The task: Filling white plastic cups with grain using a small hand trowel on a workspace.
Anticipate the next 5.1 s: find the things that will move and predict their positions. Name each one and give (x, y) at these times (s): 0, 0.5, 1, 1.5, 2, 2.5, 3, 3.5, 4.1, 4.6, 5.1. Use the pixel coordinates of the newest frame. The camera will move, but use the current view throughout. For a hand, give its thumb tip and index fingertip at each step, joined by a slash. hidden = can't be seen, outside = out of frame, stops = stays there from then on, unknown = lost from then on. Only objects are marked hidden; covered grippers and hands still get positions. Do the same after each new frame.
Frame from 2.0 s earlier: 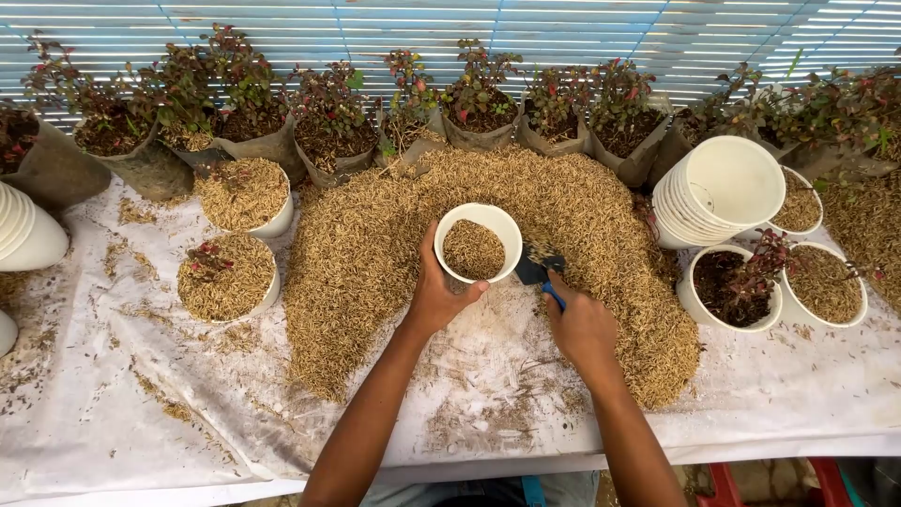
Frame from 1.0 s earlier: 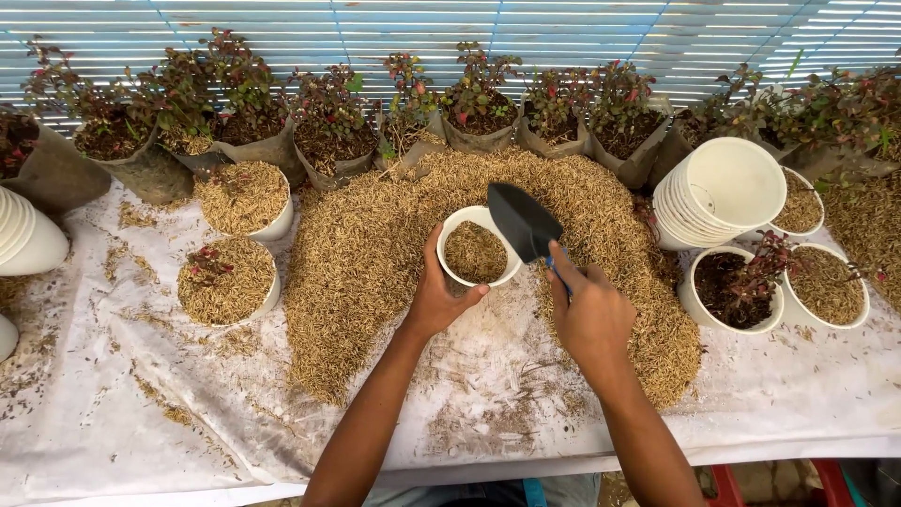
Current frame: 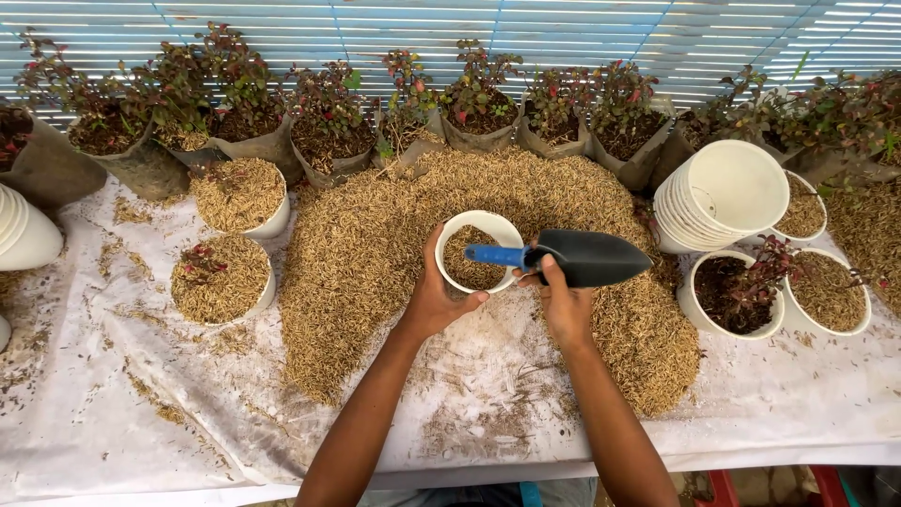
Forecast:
black hand trowel with blue handle: (563, 258) (578, 255) (588, 251) (548, 252) (551, 258) (548, 252) (543, 251) (541, 253) (538, 254) (537, 255) (533, 262)
right hand: (547, 253)/(539, 242) (558, 252)/(556, 246) (568, 251)/(572, 238) (528, 258)/(527, 252) (526, 265)/(533, 247) (528, 261)/(539, 241) (524, 260)/(540, 236) (525, 262)/(540, 239) (521, 265)/(533, 241) (523, 267)/(538, 240) (503, 267)/(513, 244)

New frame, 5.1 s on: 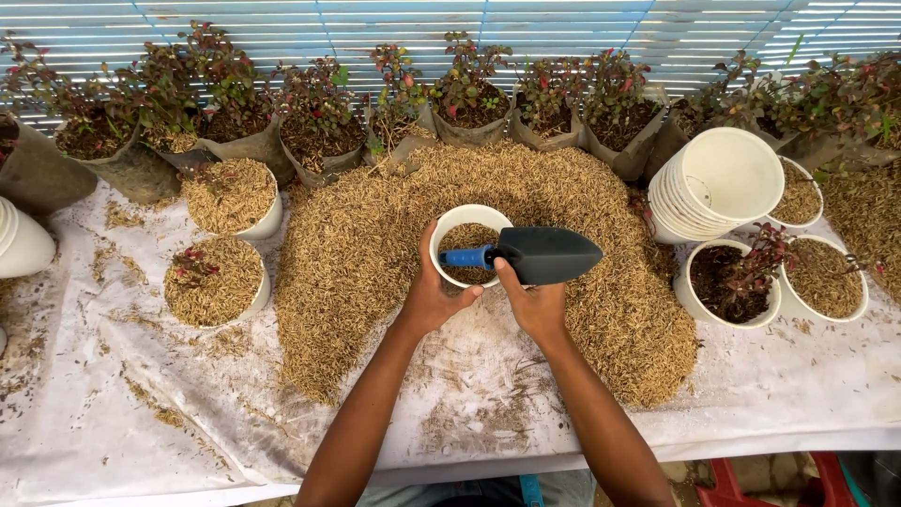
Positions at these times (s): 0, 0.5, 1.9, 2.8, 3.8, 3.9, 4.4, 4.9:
black hand trowel with blue handle: (527, 255) (527, 251) (551, 258) (545, 247) (525, 256) (520, 253) (522, 254) (522, 262)
right hand: (497, 260)/(506, 238) (502, 262)/(510, 243) (515, 258)/(530, 241) (511, 251)/(524, 237) (504, 256)/(524, 234) (497, 255)/(508, 231) (496, 259)/(508, 236) (494, 272)/(502, 248)

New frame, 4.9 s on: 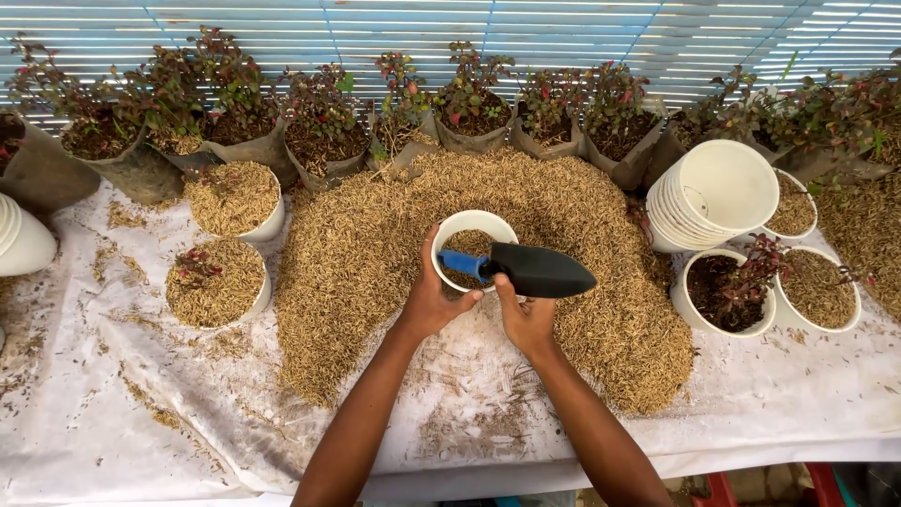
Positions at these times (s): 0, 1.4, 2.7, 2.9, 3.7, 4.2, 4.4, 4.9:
black hand trowel with blue handle: (521, 269) (530, 262) (529, 261) (522, 262) (551, 257) (540, 257) (553, 256) (537, 263)
right hand: (494, 278)/(502, 255) (507, 269)/(515, 247) (507, 269)/(514, 250) (501, 271)/(507, 252) (523, 263)/(519, 251) (516, 265)/(522, 244) (525, 261)/(528, 241) (512, 272)/(510, 252)

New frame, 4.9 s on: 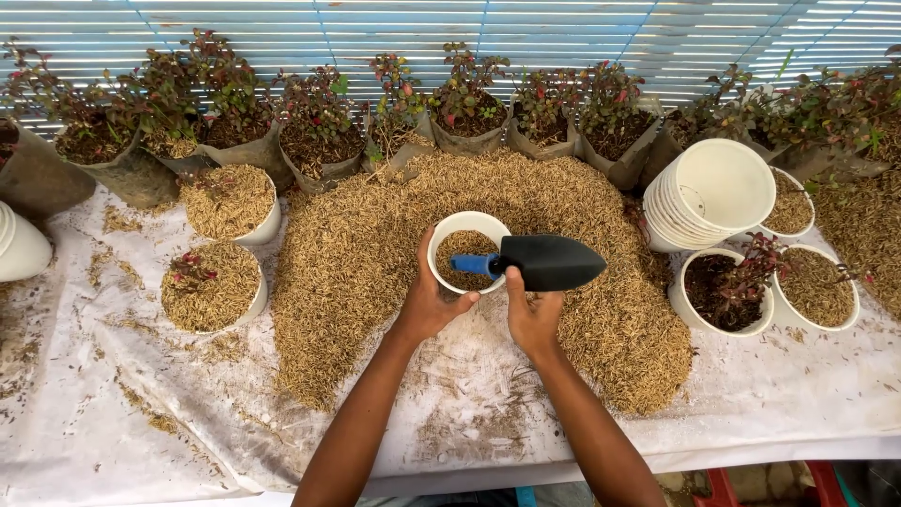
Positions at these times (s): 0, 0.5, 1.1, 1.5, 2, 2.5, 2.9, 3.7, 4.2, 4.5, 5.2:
black hand trowel with blue handle: (534, 263) (516, 267) (530, 260) (530, 260) (533, 255) (536, 253) (524, 262) (513, 267) (511, 267) (503, 265) (513, 260)
right hand: (508, 272)/(506, 253) (492, 270)/(510, 251) (511, 264)/(512, 251) (511, 263)/(508, 256) (510, 260)/(516, 253) (511, 263)/(515, 252) (497, 273)/(496, 266) (485, 276)/(483, 266) (485, 273)/(483, 259) (481, 272)/(481, 259) (491, 264)/(493, 248)

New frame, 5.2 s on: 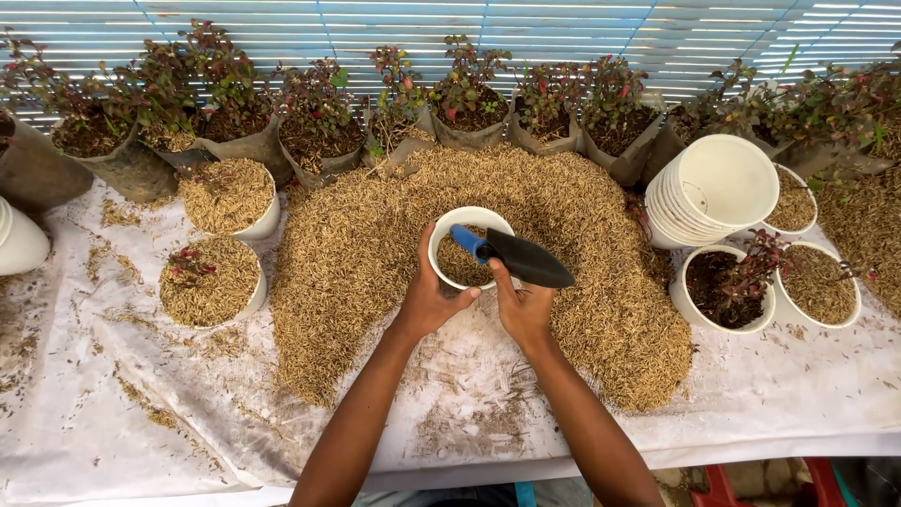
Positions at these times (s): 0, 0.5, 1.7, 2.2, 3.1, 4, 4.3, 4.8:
black hand trowel with blue handle: (514, 256) (541, 249) (544, 254) (535, 252) (540, 254) (535, 253) (523, 254) (527, 255)
right hand: (491, 260)/(494, 244) (513, 253)/(518, 241) (516, 261)/(525, 245) (507, 261)/(514, 248) (512, 264)/(517, 250) (509, 260)/(514, 246) (503, 264)/(506, 247) (503, 262)/(504, 248)

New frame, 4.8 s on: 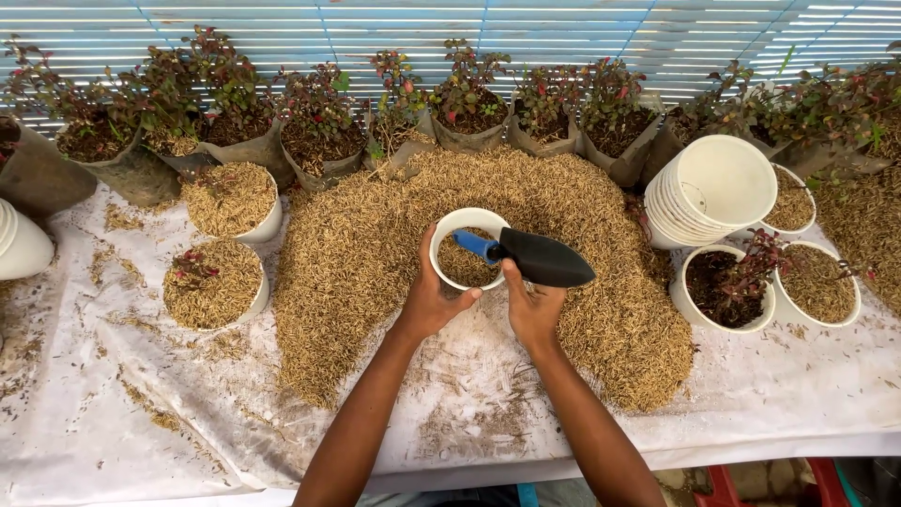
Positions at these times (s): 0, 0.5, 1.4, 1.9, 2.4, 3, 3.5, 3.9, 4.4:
black hand trowel with blue handle: (528, 256) (523, 260) (532, 256) (525, 258) (527, 260) (523, 256) (535, 254) (554, 253) (536, 258)
right hand: (504, 263)/(506, 249) (498, 265)/(501, 250) (513, 269)/(506, 262) (504, 270)/(509, 253) (504, 271)/(512, 250) (502, 267)/(509, 246) (513, 268)/(507, 260) (533, 265)/(522, 258) (519, 271)/(514, 260)

